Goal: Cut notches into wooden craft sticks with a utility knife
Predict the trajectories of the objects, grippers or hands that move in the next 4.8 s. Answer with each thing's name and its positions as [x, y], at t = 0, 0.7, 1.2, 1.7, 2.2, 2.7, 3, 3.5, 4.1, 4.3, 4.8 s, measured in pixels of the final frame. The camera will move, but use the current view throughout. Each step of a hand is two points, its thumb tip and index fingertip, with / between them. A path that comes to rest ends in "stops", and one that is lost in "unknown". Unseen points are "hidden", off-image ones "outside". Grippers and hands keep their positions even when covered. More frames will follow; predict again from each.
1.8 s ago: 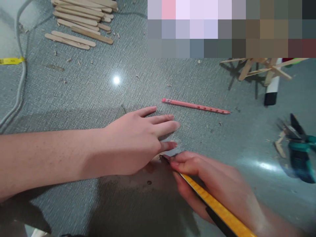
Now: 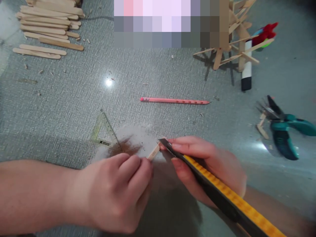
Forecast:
yellow and black utility knife: [221, 192] [200, 194] [194, 193] [192, 192] [189, 194] [182, 196] [193, 194] [186, 194] [183, 194] [184, 194] [188, 194]
left hand: [145, 181]/[140, 182] [145, 186]/[149, 175] [147, 189]/[151, 176] [150, 190]/[151, 177] [149, 191]/[150, 177] [146, 188]/[148, 178] [146, 189]/[147, 177] [142, 188]/[145, 181] [144, 188]/[142, 185] [143, 189]/[141, 186] [141, 190]/[139, 189]
right hand: [174, 156]/[169, 151] [171, 167]/[159, 165] [168, 168]/[158, 164] [167, 170]/[159, 166] [166, 170]/[158, 166] [163, 169]/[159, 180] [171, 168]/[162, 168] [166, 169]/[158, 169] [165, 169]/[159, 170] [166, 169]/[160, 168] [167, 170]/[161, 167]

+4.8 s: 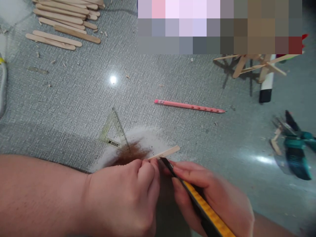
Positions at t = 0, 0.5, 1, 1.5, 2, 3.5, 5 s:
yellow and black utility knife: [201, 207] [201, 206] [197, 209] [234, 215] [266, 210] [281, 235] [252, 209]
left hand: [148, 196]/[145, 194] [149, 195]/[147, 192] [149, 195]/[149, 191] [151, 193]/[152, 183] [160, 166]/[155, 164] [155, 175]/[142, 168] [152, 150]/[149, 151]
right hand: [178, 178]/[172, 174] [178, 179]/[171, 173] [174, 177]/[168, 181] [186, 173]/[182, 172] [191, 164]/[194, 159] [196, 178]/[195, 179] [185, 168]/[185, 167]

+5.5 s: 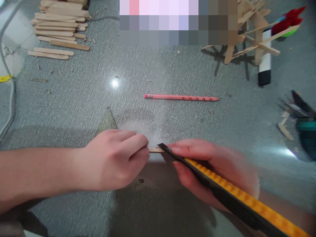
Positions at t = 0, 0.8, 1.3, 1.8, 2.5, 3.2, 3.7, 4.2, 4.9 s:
yellow and black utility knife: [228, 194] [202, 199] [194, 195] [193, 194] [195, 192] [206, 189] [204, 185] [201, 188] [198, 190]
wooden craft stick with pencil marks: [154, 150] [156, 146] [155, 145] [155, 141] stops
left hand: [144, 152]/[142, 154] [149, 166]/[141, 171] [148, 168]/[139, 171] [148, 164]/[141, 162] [147, 160]/[142, 161] [147, 146]/[171, 138] stops
right hand: [176, 159]/[172, 157] [171, 166]/[164, 164] [170, 165]/[159, 160] [167, 162]/[156, 156] [169, 162]/[157, 157] [173, 157]/[164, 156] [170, 158]/[164, 155] [166, 158]/[161, 160] [168, 160]/[161, 161]

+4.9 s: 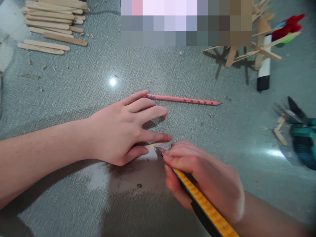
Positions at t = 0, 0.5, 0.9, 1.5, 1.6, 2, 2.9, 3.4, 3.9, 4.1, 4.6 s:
yellow and black utility knife: [200, 200] [205, 198] [197, 199] [198, 200] [203, 199] [203, 201] [217, 202] [225, 192] [233, 199] [225, 200] [215, 198]
wooden craft stick with pencil marks: [153, 145] [153, 146] [153, 146] [153, 146] [152, 146] [153, 146] [154, 145] [156, 147] [160, 149] [160, 146] [159, 143]
left hand: [146, 149]/[170, 140] [146, 150]/[171, 140] [146, 150]/[171, 142] [145, 149]/[170, 141] [145, 150]/[171, 141] [145, 151]/[171, 140] [147, 155]/[168, 138] [145, 152]/[138, 150] [144, 163]/[142, 159] [147, 173]/[149, 161] [151, 179]/[157, 164]
right hand: [168, 165]/[162, 168] [170, 164]/[160, 162] [165, 167]/[160, 173] [168, 167]/[164, 175] [171, 166]/[164, 171] [168, 165]/[160, 165] [176, 165]/[170, 165] [182, 164]/[178, 156] [188, 168]/[185, 161] [182, 167]/[179, 160] [176, 166]/[172, 161]

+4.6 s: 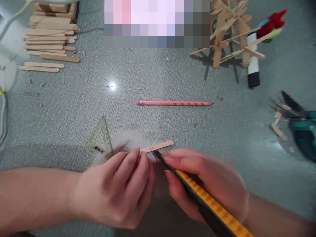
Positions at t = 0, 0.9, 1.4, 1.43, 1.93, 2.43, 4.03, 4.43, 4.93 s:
yellow and black utility knife: [203, 201] [200, 198] [214, 198] [213, 198] [199, 202] [193, 201] [182, 199] stops
left hand: [147, 184]/[153, 169] [146, 182]/[150, 166] [143, 177]/[144, 169] [143, 180]/[144, 171] [141, 189]/[147, 176] [141, 191]/[147, 177] [150, 204]/[153, 176] [144, 196]/[148, 173] [144, 183]/[147, 168]
right hand: [170, 170]/[162, 166] [168, 168]/[159, 165] [173, 166]/[165, 161] [173, 166]/[165, 161] [169, 172]/[162, 169] [168, 171]/[160, 169] [168, 173]/[157, 172] [167, 171]/[158, 171] [163, 164]/[151, 164]

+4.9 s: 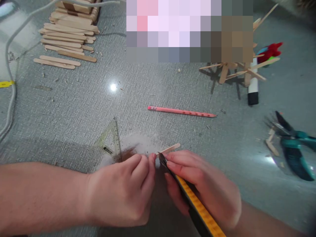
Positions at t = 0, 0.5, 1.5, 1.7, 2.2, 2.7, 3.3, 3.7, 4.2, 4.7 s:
yellow and black utility knife: [195, 203] [199, 202] [209, 201] [214, 202] outside outside outside outside stops
wooden craft stick with pencil marks: [162, 152] [161, 152] [163, 151] [163, 154] [167, 158] [166, 163] stops
left hand: [153, 187]/[155, 171] [154, 184]/[156, 171] [149, 177]/[153, 167] [149, 172]/[155, 163] [153, 174]/[159, 168] [150, 172]/[154, 165] [151, 175]/[148, 167] stops
right hand: [172, 169]/[164, 168] [176, 171]/[169, 168] [180, 172]/[179, 169] [183, 175]/[183, 171] [193, 177]/[198, 174] [175, 181]/[180, 179] [171, 184]/[171, 182] stops

